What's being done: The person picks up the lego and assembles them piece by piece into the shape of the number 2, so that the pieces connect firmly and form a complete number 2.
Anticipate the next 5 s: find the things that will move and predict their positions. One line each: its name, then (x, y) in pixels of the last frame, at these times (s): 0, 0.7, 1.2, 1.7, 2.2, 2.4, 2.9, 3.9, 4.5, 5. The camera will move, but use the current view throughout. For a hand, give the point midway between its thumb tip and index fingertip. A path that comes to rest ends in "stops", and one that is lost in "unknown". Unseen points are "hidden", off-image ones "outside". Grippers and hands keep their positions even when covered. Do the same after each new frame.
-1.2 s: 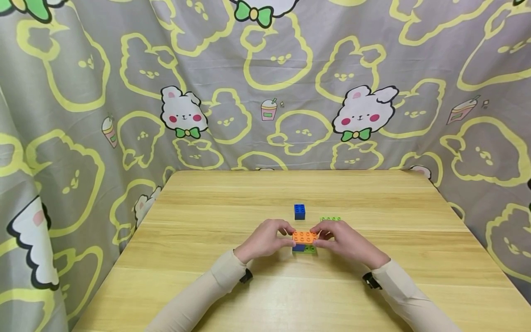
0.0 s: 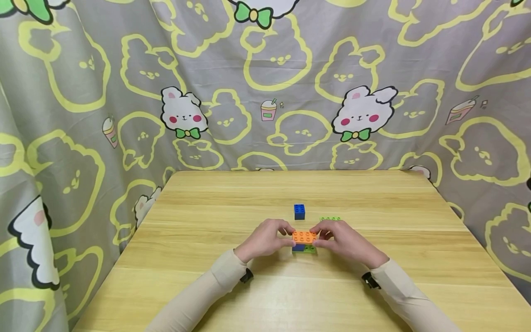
right hand: (312, 241) (312, 241) (312, 242) (311, 239) (320, 216) (322, 207) (309, 200) (301, 208) stops

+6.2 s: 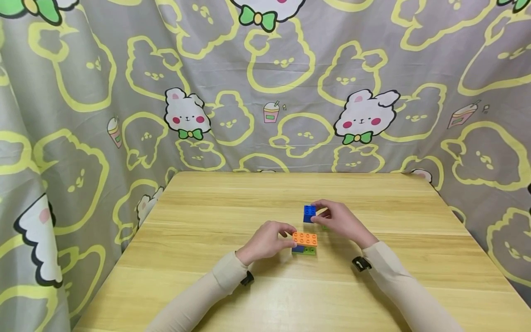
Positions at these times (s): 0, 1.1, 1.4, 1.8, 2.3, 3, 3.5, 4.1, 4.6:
blue square lego brick: (309, 214) (314, 225) (314, 228) (314, 233) stops
right hand: (312, 213) (316, 225) (316, 228) (315, 234) stops

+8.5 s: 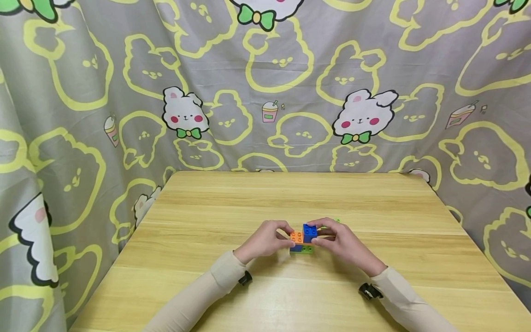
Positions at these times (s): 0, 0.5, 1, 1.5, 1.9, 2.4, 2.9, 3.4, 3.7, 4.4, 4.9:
right hand: (311, 235) (311, 235) (311, 235) (311, 235) (311, 236) (311, 236) (310, 236) (312, 235) (321, 227) (328, 218) (334, 217)

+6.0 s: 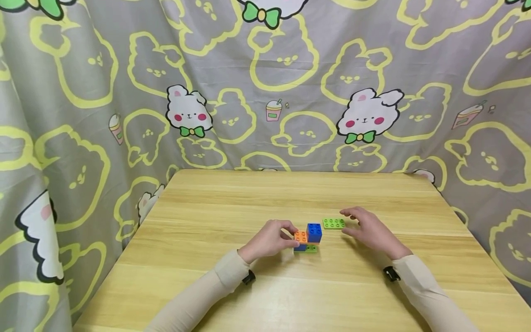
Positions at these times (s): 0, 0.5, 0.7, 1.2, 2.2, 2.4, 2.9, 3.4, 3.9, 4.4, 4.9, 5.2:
lime green flat lego plate: (334, 223) (334, 223) (334, 223) (334, 223) (335, 223) (335, 223) (335, 220) (334, 216) (330, 212) (324, 213) (318, 218) (315, 219)
left hand: (300, 243) (301, 243) (301, 243) (301, 243) (301, 243) (301, 242) (301, 242) (299, 235) (292, 217) (296, 216) (301, 218) (304, 221)
right hand: (343, 222) (341, 221) (340, 221) (339, 222) (335, 224) (336, 225) (337, 221) (335, 219) (331, 215) (323, 217) (317, 223) (315, 224)

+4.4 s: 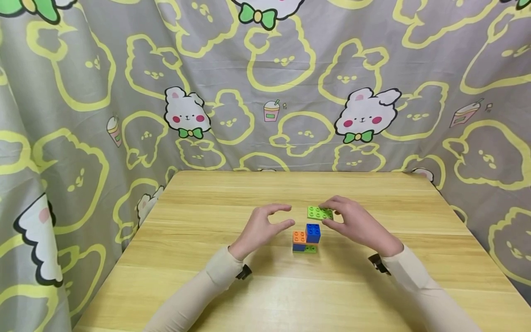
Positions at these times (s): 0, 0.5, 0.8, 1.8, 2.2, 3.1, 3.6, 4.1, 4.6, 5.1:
lime green flat lego plate: (320, 213) (313, 218) (311, 219) (309, 222) (308, 224) stops
left hand: (294, 216) (299, 218) (301, 221) (302, 223) (301, 226) stops
right hand: (321, 217) (314, 223) (312, 224) (317, 226) stops

